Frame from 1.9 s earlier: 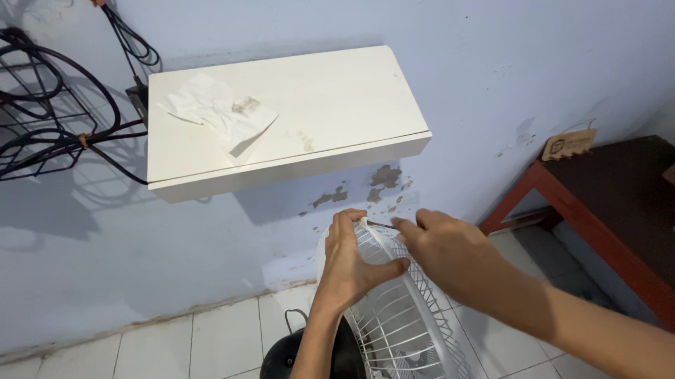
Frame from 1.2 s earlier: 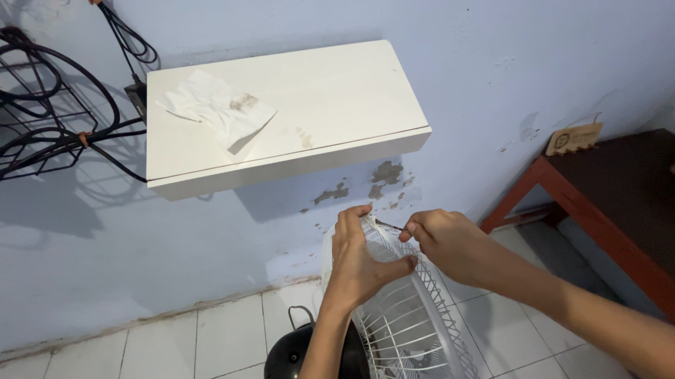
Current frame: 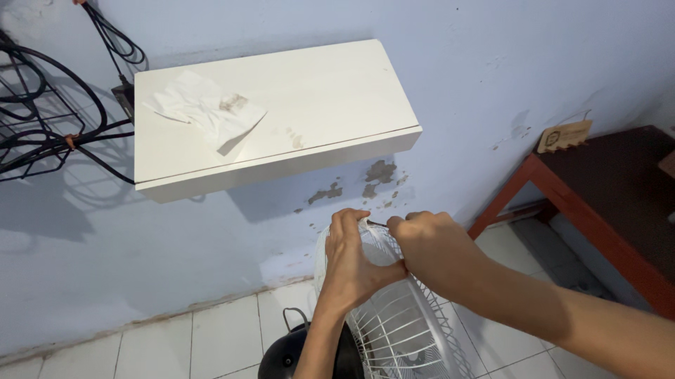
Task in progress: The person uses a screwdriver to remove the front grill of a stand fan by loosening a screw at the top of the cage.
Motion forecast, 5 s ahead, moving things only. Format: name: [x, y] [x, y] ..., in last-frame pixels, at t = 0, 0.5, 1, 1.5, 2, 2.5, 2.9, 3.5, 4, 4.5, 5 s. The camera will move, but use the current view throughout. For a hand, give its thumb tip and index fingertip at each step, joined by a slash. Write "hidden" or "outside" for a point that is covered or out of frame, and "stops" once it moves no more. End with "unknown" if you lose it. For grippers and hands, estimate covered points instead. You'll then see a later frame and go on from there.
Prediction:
screwdriver with black and yellow handle: [389, 226] [384, 227] [397, 229] [394, 230] [391, 231] [387, 226] [383, 226] [389, 227] [390, 226] [406, 227] [406, 237]
right hand: [410, 256]/[407, 241] [412, 249]/[403, 229] [395, 232]/[399, 232] [404, 227]/[399, 236] [398, 230]/[397, 236] [409, 257]/[395, 231] [402, 244]/[389, 226] [398, 244]/[400, 241] [411, 227]/[396, 213] [411, 233]/[415, 235] [408, 248]/[404, 238]

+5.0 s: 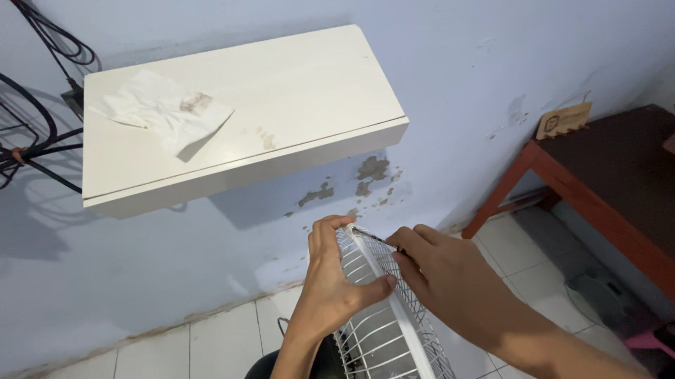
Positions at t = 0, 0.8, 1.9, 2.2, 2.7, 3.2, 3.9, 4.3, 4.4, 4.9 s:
screwdriver with black and yellow handle: [393, 245] [378, 241] [360, 240] [378, 237] [383, 243] [379, 246] [373, 241] [371, 244] stops
left hand: [390, 282]/[345, 221] [390, 286]/[342, 221] [392, 291]/[336, 221] [394, 288]/[336, 226] [392, 286]/[338, 226] [391, 286]/[338, 225] [393, 292]/[338, 225] [390, 287]/[336, 227] stops
right hand: [396, 258]/[392, 246] [403, 279]/[382, 243] [389, 267]/[396, 262] [388, 251]/[377, 233] [389, 249]/[392, 251] [383, 251]/[382, 254] [400, 275]/[392, 251] [402, 259]/[377, 229] [390, 261]/[381, 242] [379, 245]/[371, 259]

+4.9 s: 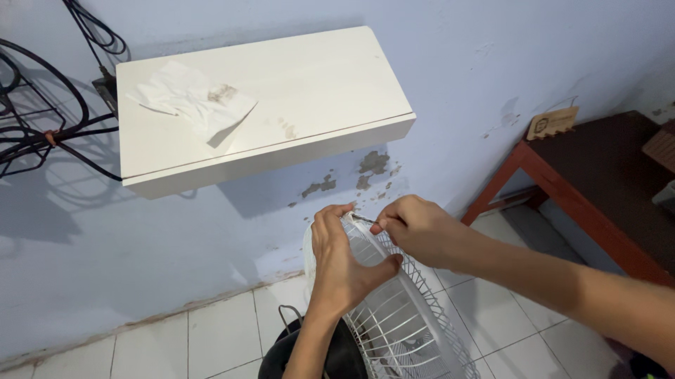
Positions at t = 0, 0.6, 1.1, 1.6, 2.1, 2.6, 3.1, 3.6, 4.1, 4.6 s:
right hand: [387, 223]/[379, 237] [400, 234]/[395, 219] [395, 231]/[394, 222] [396, 235]/[397, 228] [397, 237]/[393, 231] [393, 234]/[392, 231] [389, 239]/[391, 235] [402, 244]/[382, 212] [395, 229]/[385, 214] [386, 231]/[397, 235]

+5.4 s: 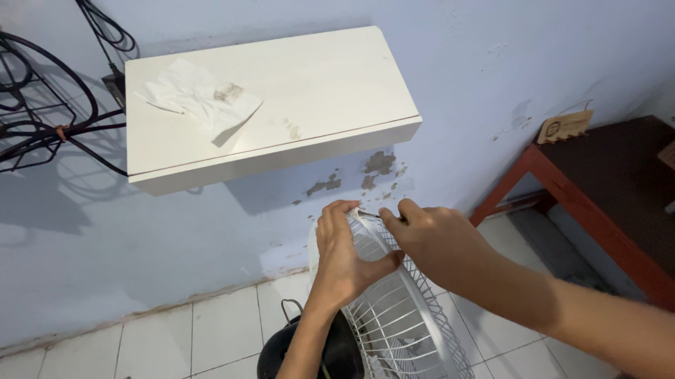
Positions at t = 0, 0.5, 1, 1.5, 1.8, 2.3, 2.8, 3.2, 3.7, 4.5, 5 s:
screwdriver with black and yellow handle: [385, 218] [385, 209] [384, 216] [408, 217] [405, 220] [396, 223] [393, 219] [390, 217] [386, 217] [388, 213] [388, 220]
left hand: [399, 260]/[351, 205] [418, 303]/[372, 236] [413, 294]/[385, 249] [368, 213]/[352, 194] [394, 231]/[366, 201] [394, 243]/[362, 200] [389, 242]/[362, 200] [388, 242]/[362, 201] [387, 244]/[359, 201] [387, 247]/[356, 202] [391, 249]/[358, 203]
right hand: [411, 244]/[383, 213] [410, 230]/[381, 203] [407, 231]/[381, 206] [404, 225]/[399, 212] [405, 225]/[398, 213] [406, 228]/[399, 224] [400, 226]/[393, 220] [396, 225]/[392, 218] [395, 230]/[390, 219] [406, 235]/[386, 208] [408, 250]/[391, 214]

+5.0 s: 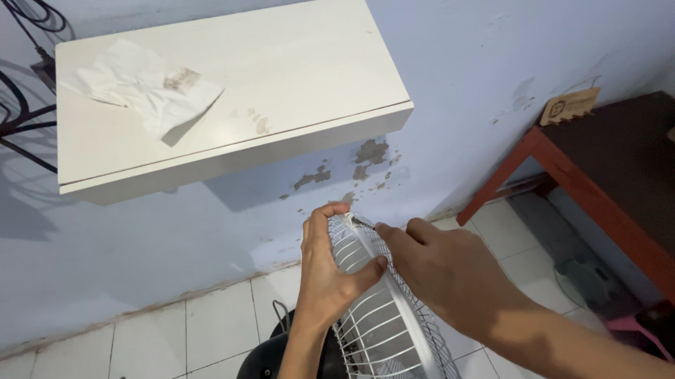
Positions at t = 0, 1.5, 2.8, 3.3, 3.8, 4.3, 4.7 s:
screwdriver with black and yellow handle: [379, 230] [376, 232] [375, 230] [369, 226] [363, 228] [360, 228] [403, 225]
left hand: [383, 264]/[345, 209] [383, 264]/[343, 212] [390, 272]/[348, 213] [389, 271]/[341, 211] [391, 279]/[340, 210] [396, 281]/[337, 213] [386, 297]/[338, 220]
right hand: [403, 265]/[382, 222] [405, 272]/[377, 223] [380, 243]/[393, 245] [395, 263]/[381, 236] [391, 256]/[385, 240] [389, 247]/[395, 240] [396, 236]/[397, 242]

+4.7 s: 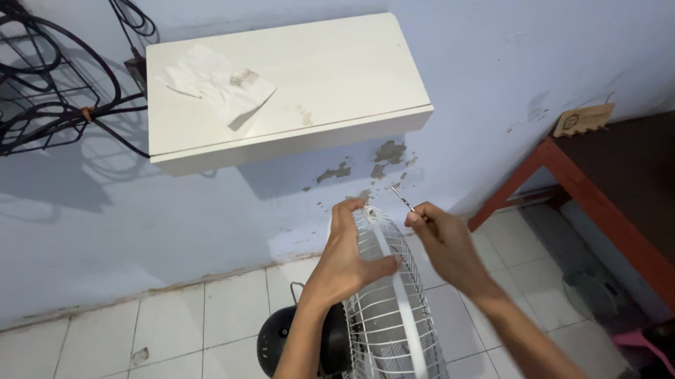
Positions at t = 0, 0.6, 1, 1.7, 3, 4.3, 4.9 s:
screwdriver with black and yellow handle: [413, 211] [374, 194] [373, 192] [434, 208] [428, 228] [412, 225] [403, 222]
left hand: [397, 265]/[358, 203] [400, 269]/[358, 220] [423, 263]/[380, 230] [416, 258]/[379, 218] [422, 243]/[377, 216] [411, 250]/[383, 200] [413, 269]/[384, 205]
right hand: [407, 219]/[407, 226] [365, 206]/[356, 205] [376, 211]/[374, 212] [433, 213]/[422, 206] [433, 231]/[433, 220] [417, 230]/[413, 224] [416, 247]/[404, 218]

